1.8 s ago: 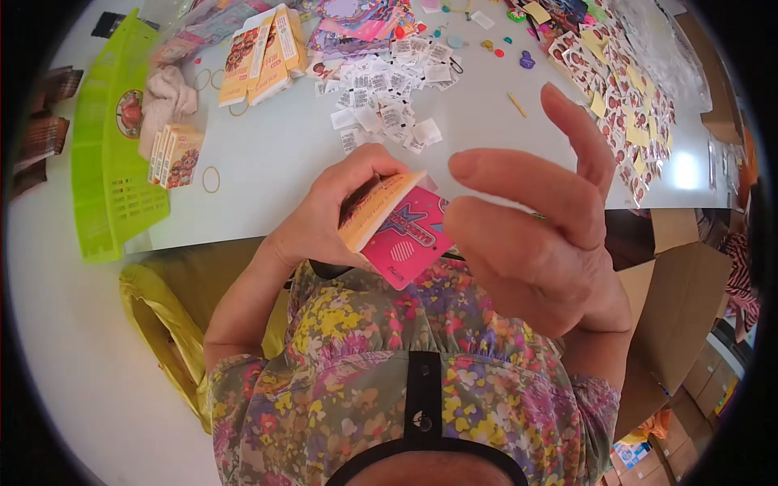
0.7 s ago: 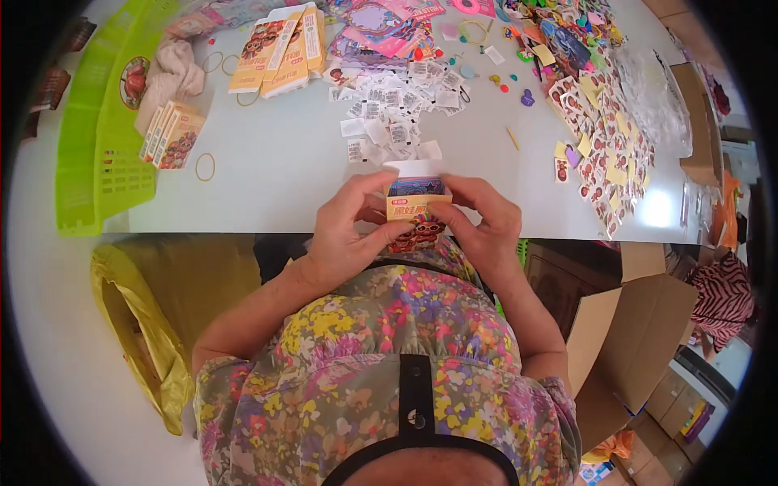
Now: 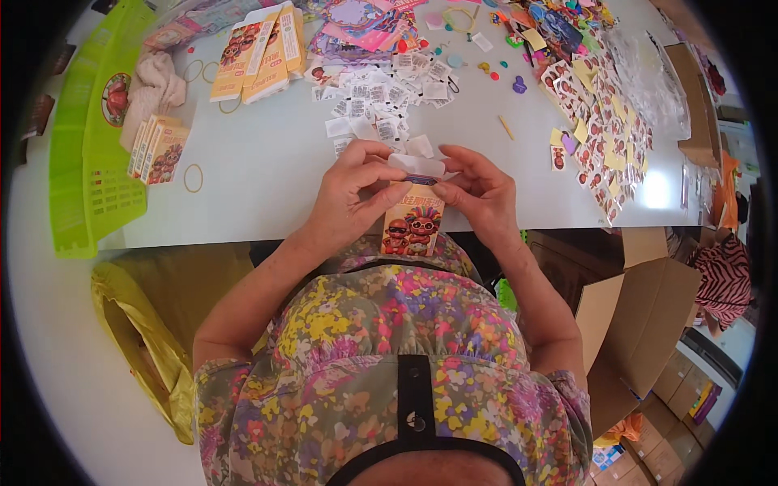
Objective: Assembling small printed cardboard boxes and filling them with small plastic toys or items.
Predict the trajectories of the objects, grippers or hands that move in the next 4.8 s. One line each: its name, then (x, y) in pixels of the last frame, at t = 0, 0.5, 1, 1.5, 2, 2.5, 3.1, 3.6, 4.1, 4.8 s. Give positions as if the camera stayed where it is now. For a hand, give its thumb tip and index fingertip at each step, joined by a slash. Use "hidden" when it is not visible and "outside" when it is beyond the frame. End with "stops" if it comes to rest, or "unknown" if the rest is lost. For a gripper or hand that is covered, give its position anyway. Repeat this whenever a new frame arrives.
yellow printed cardboard box: (412, 220) (416, 222) (415, 216) (393, 212) (381, 214) (373, 242) (380, 235) (389, 212) (392, 210) (384, 220)
pink card with star logo: (419, 180) (424, 183) (430, 188) (416, 209) (411, 225) hidden hidden (409, 216) (398, 204) (409, 219)
left hand: (403, 190)/(404, 175) (411, 193)/(404, 187) (413, 255)/(432, 185) (418, 276)/(427, 190) (381, 276)/(405, 181) (371, 296)/(409, 195) (367, 301)/(411, 220) (376, 275)/(411, 179) (362, 226)/(421, 171) (390, 267)/(418, 192)
right hand: (439, 187)/(436, 166) (444, 199)/(434, 179) (451, 173)/(443, 167) (445, 208)/(440, 190) (434, 217)/(438, 218) (428, 240)/(422, 240) (425, 255)/(428, 243) (430, 238)/(434, 205) (426, 211)/(425, 183) (430, 207)/(427, 205)

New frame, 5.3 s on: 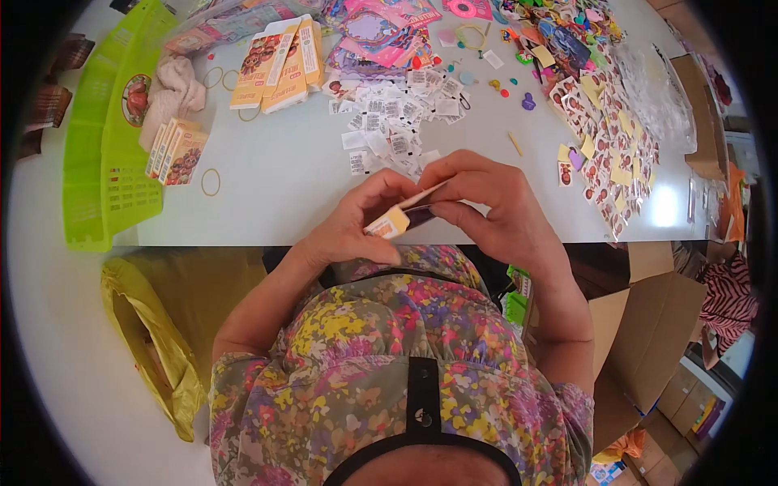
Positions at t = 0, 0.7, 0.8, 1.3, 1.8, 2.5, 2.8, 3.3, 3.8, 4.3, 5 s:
yellow printed cardboard box: (394, 217) (358, 223) (358, 241) (368, 264) (381, 189) (409, 206) (411, 206) (423, 234) stops
pink card with star logo: (419, 214) (465, 171) (457, 178) (481, 175) (502, 264) (437, 193) (419, 174) (424, 202) (435, 207) hidden hidden
left hand: (396, 254)/(419, 184) (378, 286)/(384, 169) (376, 296)/(391, 171) (380, 310)/(423, 142) (383, 228)/(396, 100) (408, 273)/(429, 153) (406, 203)/(421, 168) (413, 236)/(393, 176) (421, 238)/(415, 197) (408, 211)/(403, 193) (414, 205)/(413, 195)
right hand: (445, 207)/(440, 198) (504, 177)/(507, 174) (491, 183)/(495, 179) (515, 188)/(525, 180) (553, 279)/(580, 274) (470, 212)/(464, 195) (450, 198)/(435, 184) (440, 221)/(432, 194) (444, 222)/(446, 192) (449, 204)/(445, 198) (450, 216)/(442, 203)

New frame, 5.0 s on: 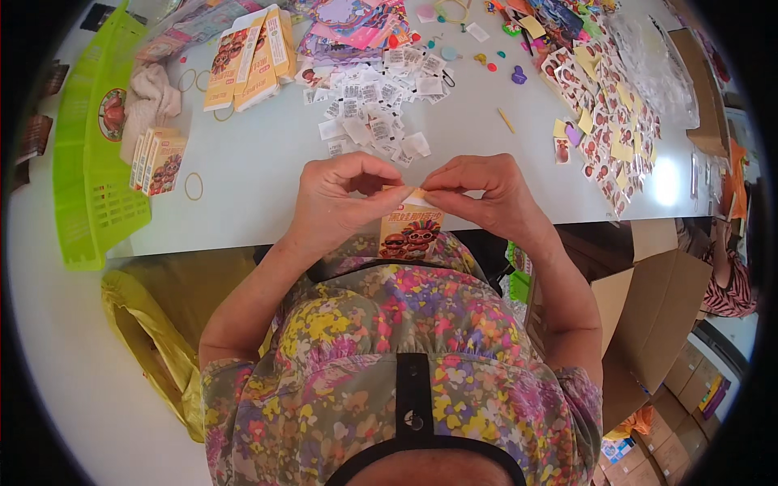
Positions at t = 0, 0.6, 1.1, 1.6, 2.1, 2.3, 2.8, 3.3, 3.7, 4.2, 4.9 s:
yellow printed cardboard box: (410, 227) (408, 226) (412, 226) (407, 227) (376, 212) (200, 168) (178, 162) (171, 174) stops
yellow printed cardboard box: (231, 63) (231, 63) (231, 63) (231, 63) (231, 63) (231, 63) (231, 63) (233, 63) (240, 70) (374, 164) (405, 202)
stack of flat yellow box blanks: (266, 61) (266, 61) (266, 61) (266, 61) (266, 61) (266, 61) (266, 61) (270, 72) (263, 92) (263, 57) (263, 57)
left hand: (398, 193)/(396, 183) (398, 190)/(394, 184) (401, 192)/(397, 185) (394, 222)/(392, 207) (355, 211)/(344, 184) (196, 158)/(181, 142) (182, 159)/(173, 145) (216, 93)/(198, 76) (229, 111)/(220, 98) (394, 193)/(403, 138) (398, 204)/(378, 152)
right hand: (436, 203)/(427, 189) (433, 207)/(427, 191) (440, 199)/(429, 193) (437, 215)/(423, 201) (424, 207)/(412, 182) (389, 158)/(377, 133) (274, 44)/(237, 45) (270, 57)/(248, 46) (286, 46)/(288, 22) (393, 133)/(388, 104) (430, 178)/(432, 146)

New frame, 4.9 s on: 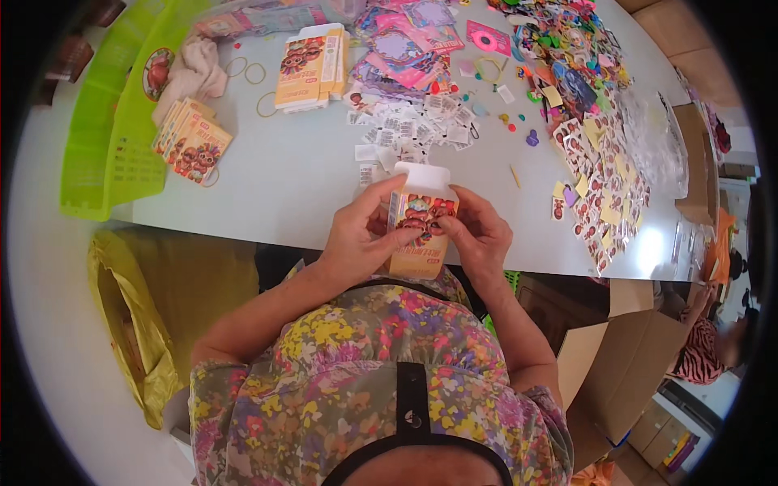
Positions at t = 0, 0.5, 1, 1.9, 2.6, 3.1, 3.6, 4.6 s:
yellow printed cardboard box: (419, 231) (416, 250) (416, 255) (384, 199) (379, 206) (379, 207) (414, 187) (413, 186)
small yellow-backed sticker: hidden hidden hidden hidden (592, 136) (546, 97) (561, 101) (433, 174)
left hand: (414, 231)/(406, 182) (410, 214)/(409, 207) (407, 217)/(410, 213) (399, 238)/(380, 151) (391, 248)/(386, 167) (391, 245)/(386, 167) (417, 226)/(403, 156) (408, 202)/(410, 153)
right hand: (444, 214)/(450, 187) (446, 215)/(440, 210) (442, 225)/(437, 224) (467, 125)/(476, 112) (594, 141)/(596, 139) (545, 104)/(549, 97) (555, 113)/(555, 106) (452, 183)/(443, 167)

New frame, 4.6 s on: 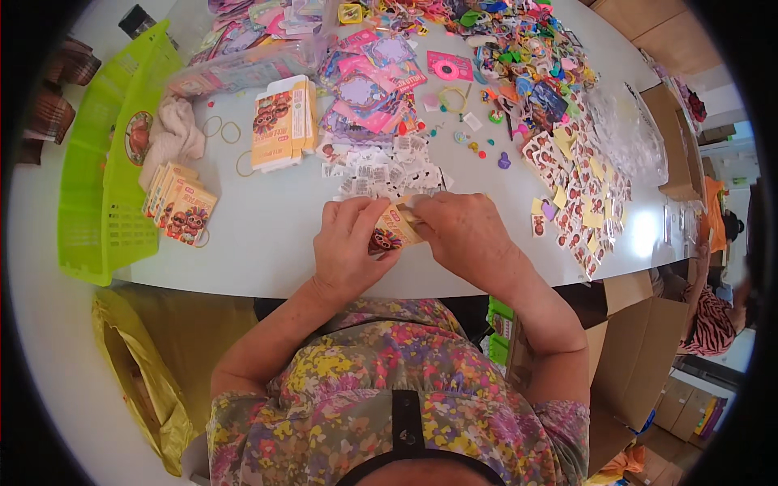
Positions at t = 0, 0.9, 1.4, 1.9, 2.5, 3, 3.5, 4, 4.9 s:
pink card with ring toy: (450, 67) (445, 75) (451, 82) (445, 192) (402, 201) (414, 212) (415, 210) (414, 194) (407, 196)
yellow-green plastic loop toy: (453, 100) (453, 100) (453, 100) (453, 100) (453, 100) (453, 100) (466, 120) (414, 195) (400, 198)
left hand: (390, 243)/(385, 199) (402, 257)/(393, 209) (401, 246)/(388, 197) (399, 236)/(381, 192) (400, 235)/(373, 191) (403, 245)/(378, 195) (402, 242)/(378, 193) (405, 231)/(374, 191) (401, 227)/(367, 188)
right hand: (429, 221)/(419, 207) (449, 83)/(459, 66) (457, 91)/(454, 74) (456, 195)/(445, 174) (426, 203)/(416, 177) (454, 104)/(462, 87) (462, 103)/(463, 101) (442, 177)/(441, 172) (429, 196)/(417, 179)

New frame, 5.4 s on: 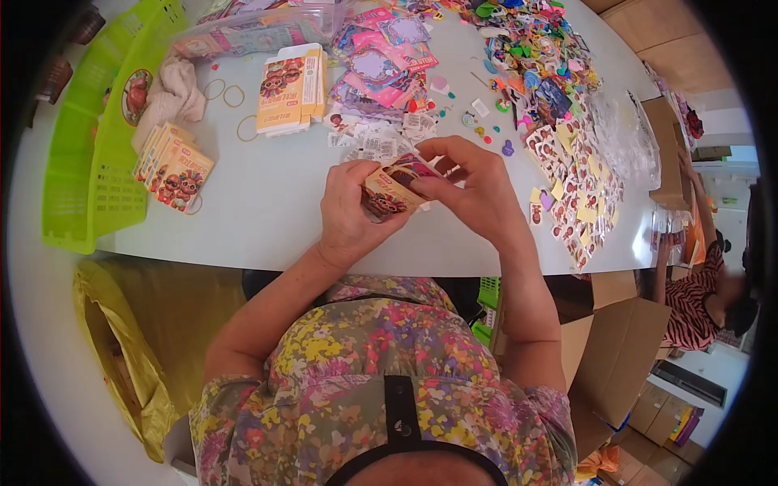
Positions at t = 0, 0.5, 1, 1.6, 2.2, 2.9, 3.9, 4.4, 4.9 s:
yellow printed cardboard box: (390, 193) (423, 207) (392, 244) (392, 259) (394, 261) (261, 189) (197, 174) (195, 185) (195, 185)
yellow printed cardboard box: (283, 90) (283, 90) (283, 90) (283, 90) (283, 90) (283, 90) (288, 92) (383, 215) (423, 230)
pink card with ring toy: (413, 169) (415, 187) (394, 214) hidden hidden hidden hidden hidden hidden
left hand: (403, 206)/(378, 162) (407, 226)/(396, 186) (384, 253)/(371, 206) (383, 234)/(378, 222) (384, 231)/(386, 226) (256, 204)/(239, 175) (210, 200)/(186, 181) (384, 256)/(418, 198) (433, 253)/(437, 218)
right hand: (421, 178)/(422, 164) (421, 178)/(445, 173) (421, 231)/(425, 206) (420, 226)/(417, 222) (420, 233)/(417, 233) (416, 239)/(410, 208) (308, 122)/(304, 104) (412, 159)/(412, 158) (435, 224)/(435, 206)

